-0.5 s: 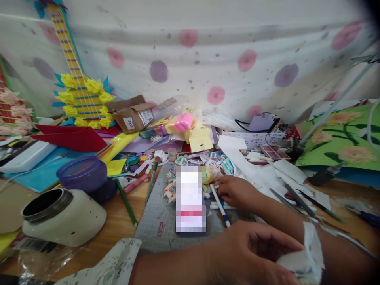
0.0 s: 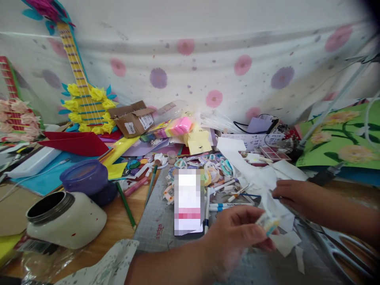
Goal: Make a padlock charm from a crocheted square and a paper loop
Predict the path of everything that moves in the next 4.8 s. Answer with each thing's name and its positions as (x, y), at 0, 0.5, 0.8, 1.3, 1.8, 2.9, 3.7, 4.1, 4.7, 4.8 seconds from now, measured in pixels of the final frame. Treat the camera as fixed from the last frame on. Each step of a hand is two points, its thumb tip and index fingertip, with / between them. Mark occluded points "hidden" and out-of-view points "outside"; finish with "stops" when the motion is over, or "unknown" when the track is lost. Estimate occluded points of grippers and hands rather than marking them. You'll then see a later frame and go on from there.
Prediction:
yellow and blue padlock charm with white loop: (269, 226) (258, 203) (260, 208) (271, 218) (265, 212) (274, 221) (272, 217) (278, 225) (273, 218) (273, 218)
thin blue paintbrush: hidden (260, 224) (266, 230) (272, 238) (273, 234) (271, 235) (267, 231) (270, 235) stops
left hand: (269, 233)/(274, 224) (251, 206)/(256, 194) (253, 208)/(259, 198) (263, 221)/(264, 205) (257, 213)/(260, 199) (268, 228)/(270, 210) (266, 223)/(268, 205) (272, 234)/(275, 212) (269, 226)/(274, 208) (269, 225)/(274, 207)
right hand: (279, 196)/(274, 203) (264, 233)/(275, 244) (278, 247)/(271, 245) (289, 255)/(280, 253) (285, 239)/(279, 241) (280, 243)/(277, 246) (278, 239)/(273, 244) (280, 243)/(283, 251) (287, 248)/(277, 248) (281, 244)/(275, 247)

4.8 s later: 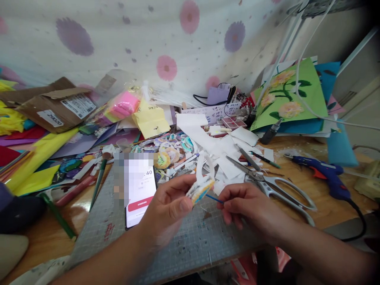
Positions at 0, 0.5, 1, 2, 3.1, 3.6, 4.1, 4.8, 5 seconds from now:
yellow and blue padlock charm with white loop: (201, 190) (202, 188) (191, 180) (190, 187) (192, 192) (195, 197) (195, 195) stops
thin blue paintbrush: (217, 200) (219, 197) (211, 195) (213, 197) (212, 212) (211, 205) (217, 209) stops
left hand: (192, 201)/(206, 178) (192, 201)/(200, 178) (177, 184)/(188, 166) (175, 190)/(193, 178) (175, 199)/(192, 182) (176, 208)/(196, 179) (180, 206)/(199, 181) (180, 200)/(194, 179) (179, 199)/(194, 178)
right hand: (225, 206)/(221, 211) (228, 203)/(224, 207) (217, 204)/(218, 200) (219, 200)/(226, 208) (220, 220)/(224, 228) (215, 208)/(216, 224) (224, 214)/(232, 224) (230, 214)/(224, 226) (230, 215)/(226, 229)

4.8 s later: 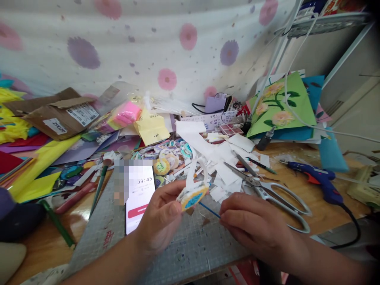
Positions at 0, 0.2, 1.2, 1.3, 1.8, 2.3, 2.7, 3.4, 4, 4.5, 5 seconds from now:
yellow and blue padlock charm with white loop: (194, 198) (193, 198) (203, 212) (203, 210) (211, 204) (213, 203) (212, 206) (215, 209) (217, 218) (208, 209) (208, 209)
thin blue paintbrush: (213, 212) (213, 214) (212, 215) (221, 212) (301, 188) (286, 196) (300, 202) (290, 193) (266, 183) (300, 192) (295, 197)
left hand: (179, 204)/(193, 184) (179, 203)/(193, 184) (186, 225)/(205, 196) (186, 222)/(205, 195) (205, 218)/(211, 195) (208, 219)/(212, 196) (210, 221)/(214, 198) (209, 218)/(218, 211) (214, 214)/(224, 214) (207, 200)/(212, 205) (208, 203)/(212, 205)
right hand: (227, 219)/(222, 230) (227, 220)/(223, 233) (211, 224)/(217, 224) (214, 215)/(221, 217) (249, 193)/(251, 193) (245, 203)/(239, 197) (233, 207)/(229, 202) (225, 204)/(226, 210) (221, 198)/(223, 207) (237, 200)/(233, 201) (233, 205)/(232, 207)

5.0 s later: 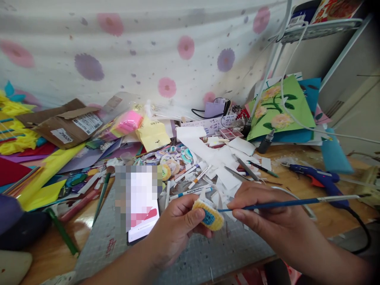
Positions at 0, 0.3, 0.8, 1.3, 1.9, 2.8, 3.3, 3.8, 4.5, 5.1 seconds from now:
yellow and blue padlock charm with white loop: (208, 215) (203, 212) (194, 209) (186, 202) (211, 228) (205, 215) (207, 218) (197, 218) (208, 237) (196, 204)
thin blue paintbrush: (292, 203) (289, 243) (256, 270) (208, 245) (280, 218) (285, 241) (288, 233) (284, 257) (275, 204) (271, 185)
left hand: (207, 210)/(212, 211) (203, 204)/(207, 210) (207, 208)/(204, 205) (200, 198)/(197, 196) (218, 228)/(218, 224) (216, 218)/(218, 216) (218, 221)/(218, 224) (203, 207)/(209, 214) (212, 224)/(214, 232) (205, 205)/(205, 202)
right hand: (232, 211)/(230, 214) (231, 219)/(221, 220) (226, 232)/(209, 221) (233, 271)/(212, 256) (220, 208)/(226, 205) (237, 221)/(234, 228) (232, 219)/(236, 231) (246, 238)/(241, 256) (225, 204)/(232, 203) (241, 181)/(239, 178)

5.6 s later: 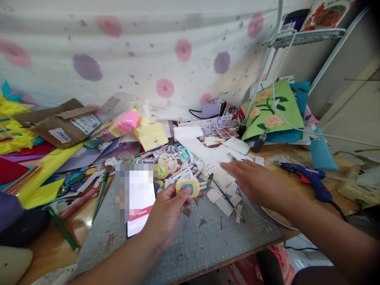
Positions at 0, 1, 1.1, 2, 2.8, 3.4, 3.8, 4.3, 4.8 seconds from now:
yellow and blue padlock charm with white loop: (188, 188) (228, 178) (226, 176) (199, 224) (200, 218) stops
white embossed paper towel: (201, 151) (201, 151) (201, 151) (201, 151) (194, 147) (206, 150) (240, 241) outside outside
left hand: (191, 188)/(192, 190) (213, 248)/(215, 226) (208, 228)/(211, 210) (177, 187)/(183, 185) (190, 206)/(196, 209) (181, 191)/(182, 182) (215, 208)/(209, 189) (226, 244)/(218, 261) (260, 271)/(251, 264)
right hand: (238, 182)/(222, 170) (231, 179)/(237, 181) (230, 178)/(236, 179) (208, 223)/(209, 223) (202, 155)/(200, 151) (225, 133)/(220, 134) (228, 182)/(230, 189) (306, 218)/(286, 218) outside/(272, 263)

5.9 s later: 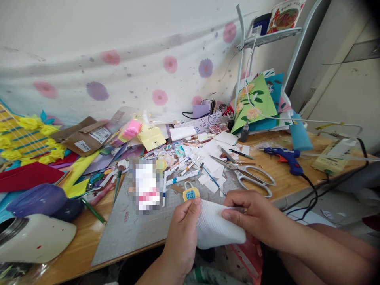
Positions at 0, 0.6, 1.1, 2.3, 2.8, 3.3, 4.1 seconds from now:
white embossed paper towel: (216, 226) (212, 225) (218, 225) (223, 224) (210, 201) (200, 206) (205, 200)
left hand: (199, 199)/(202, 217) (207, 204)/(211, 214) (212, 208)/(217, 217) (221, 241)/(205, 248) unknown
right hand: (220, 212)/(228, 223) (220, 212)/(229, 226) (223, 209)/(233, 222) (231, 217)/(237, 222) (236, 193)/(245, 201) (232, 218)/(240, 226) (227, 192)/(227, 197)

